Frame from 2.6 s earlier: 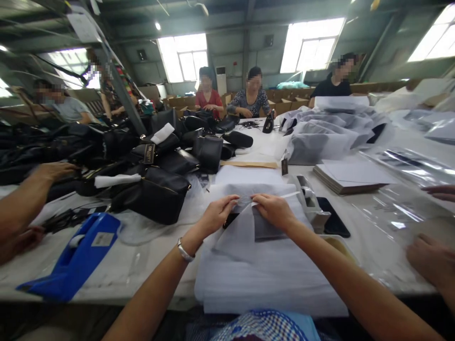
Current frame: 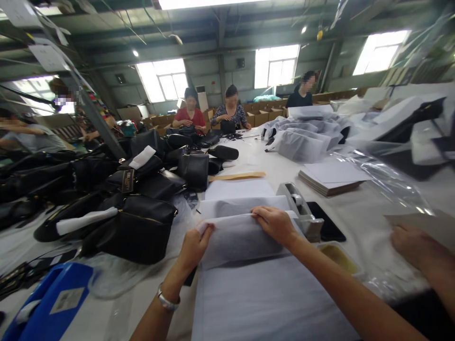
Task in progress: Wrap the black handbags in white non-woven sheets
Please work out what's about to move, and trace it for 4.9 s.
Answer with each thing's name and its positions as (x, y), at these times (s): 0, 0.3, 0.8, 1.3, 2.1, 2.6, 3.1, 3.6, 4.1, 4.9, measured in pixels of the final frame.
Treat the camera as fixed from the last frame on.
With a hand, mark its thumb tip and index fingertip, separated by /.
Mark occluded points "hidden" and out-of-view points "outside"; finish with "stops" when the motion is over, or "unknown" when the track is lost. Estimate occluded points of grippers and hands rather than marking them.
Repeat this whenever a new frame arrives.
white non-woven sheet: (243, 232) (244, 231) (247, 228) (249, 226) (252, 227) (247, 227) stops
strip of clear tape: hidden hidden hidden hidden hidden hidden (311, 212) (326, 235) (308, 218) (254, 206)
left hand: (212, 225)/(215, 231) (217, 219)/(212, 200) (235, 217)/(234, 218) (236, 213)/(232, 213) (247, 223)/(249, 213) (249, 226)/(251, 212) (249, 227)/(250, 213) unknown
right hand: (255, 215)/(252, 214) (256, 214)/(252, 213) (257, 212)/(254, 211) (257, 211)/(257, 211) (285, 204)/(280, 195) (307, 210)/(305, 212) (324, 222)/(319, 223) (333, 235)/(330, 235) (317, 217)/(306, 215) (258, 209)/(264, 203)

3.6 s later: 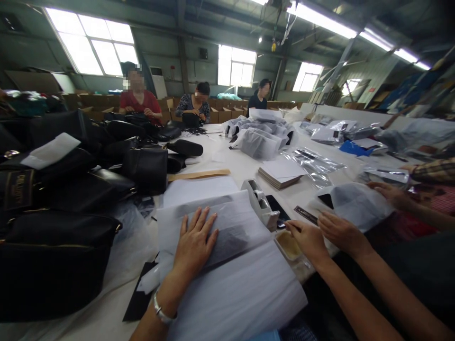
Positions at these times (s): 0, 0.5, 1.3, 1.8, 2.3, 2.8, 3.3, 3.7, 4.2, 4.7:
white non-woven sheet: (213, 229) (213, 229) (213, 229) (213, 229) (213, 229) (213, 229) (213, 229) (213, 229) (207, 232) (205, 237)
strip of clear tape: (282, 225) (270, 213) (220, 206) (223, 206) (223, 206) (223, 206) (223, 206) (223, 206) (223, 206) hidden
strip of clear tape: hidden hidden hidden hidden (267, 200) (277, 220) (278, 227) (289, 220) (237, 225) (191, 209)
right hand: (286, 224)/(284, 224) (276, 211)/(267, 209) (224, 208)/(230, 201) (259, 189)/(259, 185) (272, 202)/(270, 204) (282, 222)/(279, 220) (278, 222)/(278, 222) (297, 218)/(292, 216) (243, 226)/(234, 224) (195, 218)/(201, 213)

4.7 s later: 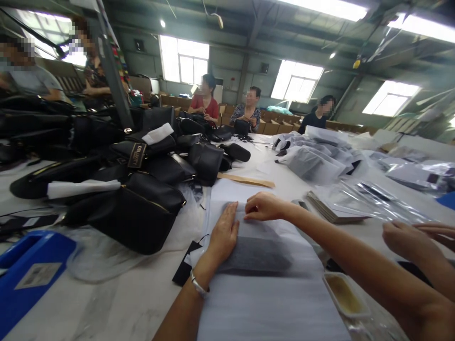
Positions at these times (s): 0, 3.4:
black handbag: (252, 244) (261, 205)
white non-woven sheet: (252, 242) (280, 194)
right hand: (245, 220)/(250, 217) (297, 189)/(296, 180)

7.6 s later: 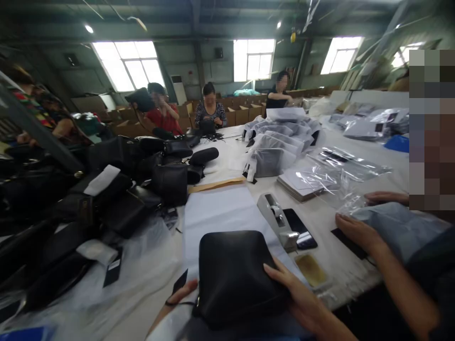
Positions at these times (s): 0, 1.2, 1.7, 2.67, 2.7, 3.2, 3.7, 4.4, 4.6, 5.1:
black handbag: (238, 278) (229, 240) stops
white non-woven sheet: (227, 223) (227, 223) (227, 223) (227, 223) (227, 223) (227, 223) (219, 206) (222, 207) (222, 219) (222, 227)
right hand: (268, 261)/(260, 245) (271, 243)/(268, 231) (300, 272)/(305, 264) (224, 196)/(224, 190) (225, 195)/(224, 191) (226, 192)/(227, 187) (227, 188)/(224, 189) (244, 217)/(239, 206) (244, 224)/(233, 211) (249, 233)/(234, 230)

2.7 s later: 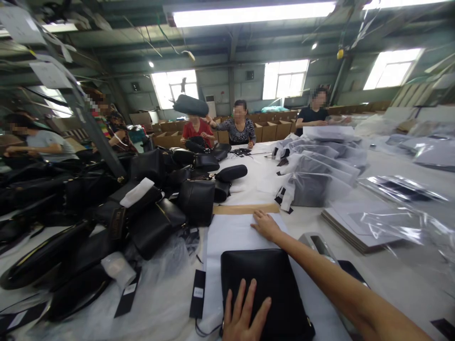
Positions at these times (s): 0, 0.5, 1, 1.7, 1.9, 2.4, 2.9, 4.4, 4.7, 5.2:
white non-woven sheet: (252, 256) (252, 256) (252, 244) (270, 266) (268, 281) (261, 285) (271, 299) (265, 336) stops
left hand: (263, 320)/(269, 299) (258, 311)/(271, 299) unknown
right hand: (253, 224)/(252, 218) (255, 220)/(256, 214) (257, 217)/(253, 216) (290, 273)/(285, 257) (290, 283)/(277, 264) (294, 296)/(272, 286) unknown

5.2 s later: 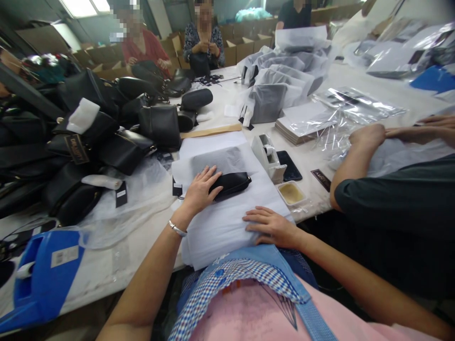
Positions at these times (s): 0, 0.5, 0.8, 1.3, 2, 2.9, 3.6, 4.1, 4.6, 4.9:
white non-woven sheet: (220, 189) (223, 204) (224, 205) (216, 177) (221, 173) (220, 172) stops
strip of clear tape: hidden hidden hidden hidden hidden hidden (273, 153) (280, 169) (291, 170) (266, 158)
left hand: (221, 187)/(222, 173) (221, 187)/(221, 173) (220, 179)/(220, 168) (216, 166)/(217, 170) (208, 166)/(211, 165) (221, 174)/(224, 163) stops
right hand: (255, 243)/(246, 231) (251, 227)/(247, 229) (242, 199)/(237, 200) (229, 157)/(228, 160) (225, 162)/(225, 162) (231, 145)/(228, 141) (275, 157)/(274, 160) (285, 171)/(283, 174) (304, 172)/(293, 168) (272, 156)/(263, 157)

